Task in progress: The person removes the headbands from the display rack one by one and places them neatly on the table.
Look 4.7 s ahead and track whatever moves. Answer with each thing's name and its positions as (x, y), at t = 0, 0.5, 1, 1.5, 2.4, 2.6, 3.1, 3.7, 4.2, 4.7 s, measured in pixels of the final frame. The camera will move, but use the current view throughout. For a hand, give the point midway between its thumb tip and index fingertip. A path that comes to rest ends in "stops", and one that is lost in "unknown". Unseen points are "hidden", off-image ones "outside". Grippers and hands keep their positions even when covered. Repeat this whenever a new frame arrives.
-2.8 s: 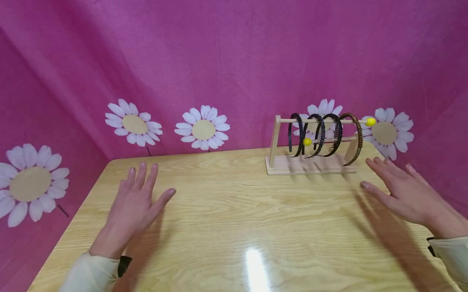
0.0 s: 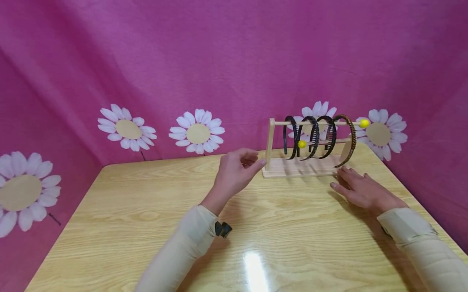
black toothed headband: (291, 137) (291, 137) (291, 137) (291, 137) (292, 135) (292, 133) (293, 125) (295, 115) (296, 106) (300, 99)
left hand: (265, 157) (281, 150) (293, 144) (300, 143) (301, 143) (301, 142) (303, 135) (303, 126) (305, 120) (308, 115)

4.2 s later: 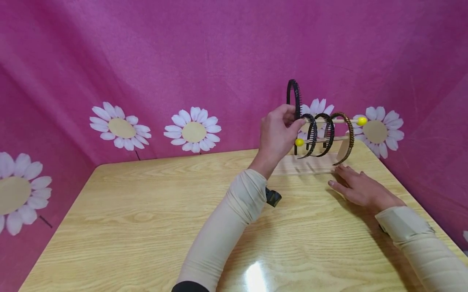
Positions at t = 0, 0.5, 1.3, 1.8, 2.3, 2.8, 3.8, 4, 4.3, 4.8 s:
black toothed headband: (294, 104) (297, 97) (302, 108) (303, 129) (303, 144) (302, 165) (301, 189) (300, 190) (301, 191) (301, 195)
left hand: (302, 118) (305, 113) (298, 120) (293, 133) (286, 141) (282, 157) (283, 177) (283, 178) (284, 180) (285, 181)

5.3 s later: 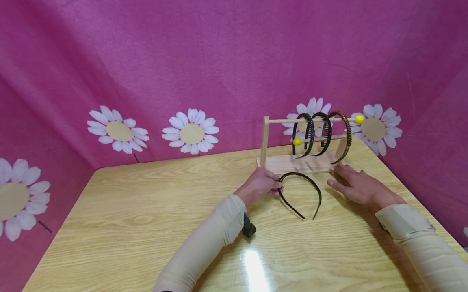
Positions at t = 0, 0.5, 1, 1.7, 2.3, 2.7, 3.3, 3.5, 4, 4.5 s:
glossy black toothed headband: (303, 135) (303, 135) (303, 135) (303, 135) (303, 135) (303, 135) (304, 135) (304, 134) (306, 129) (305, 120)
left hand: (283, 181) (282, 182) (280, 181) (291, 162) (308, 146) (313, 142) (312, 142) (312, 141) (312, 136) (309, 128)

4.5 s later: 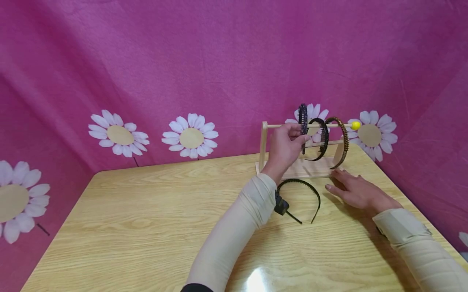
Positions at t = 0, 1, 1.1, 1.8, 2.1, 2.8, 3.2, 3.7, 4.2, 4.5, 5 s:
glossy black toothed headband: (303, 125) (297, 114) (296, 112) (294, 103) (296, 101) (294, 106) (294, 113) (291, 132) (283, 146) (278, 153) (269, 164)
left hand: (306, 132) (298, 120) (297, 118) (292, 112) (290, 111) (281, 115) (279, 120) (273, 134) (265, 145) (261, 150) (253, 161)

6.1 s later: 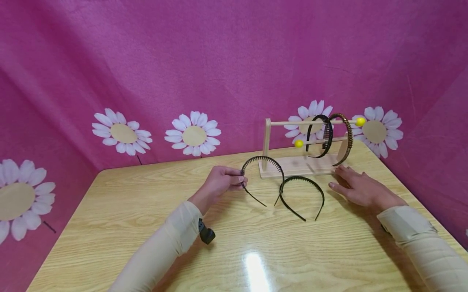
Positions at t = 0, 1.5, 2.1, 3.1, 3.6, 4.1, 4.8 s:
glossy black toothed headband: (263, 180) (259, 194) (260, 196) stops
left hand: (246, 175) (245, 186) (245, 189) (244, 192) (243, 188) (250, 175) (277, 162)

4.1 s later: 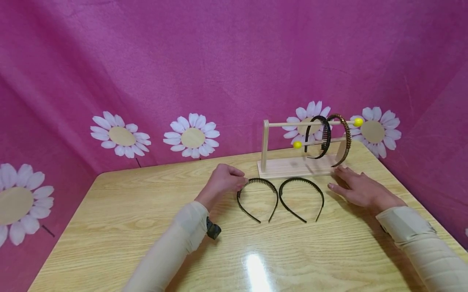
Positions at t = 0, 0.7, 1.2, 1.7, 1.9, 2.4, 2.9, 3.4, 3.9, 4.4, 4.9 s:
wide black toothed headband: (318, 136) (318, 136) (318, 136) (318, 136) (318, 136) (318, 136) (319, 136) (321, 135) (320, 131) (320, 124) (321, 120)
left hand: (249, 176) (276, 163) (292, 153) (311, 147) (316, 147) (326, 145) (327, 144) (325, 143) (323, 138) (323, 133) (324, 128)

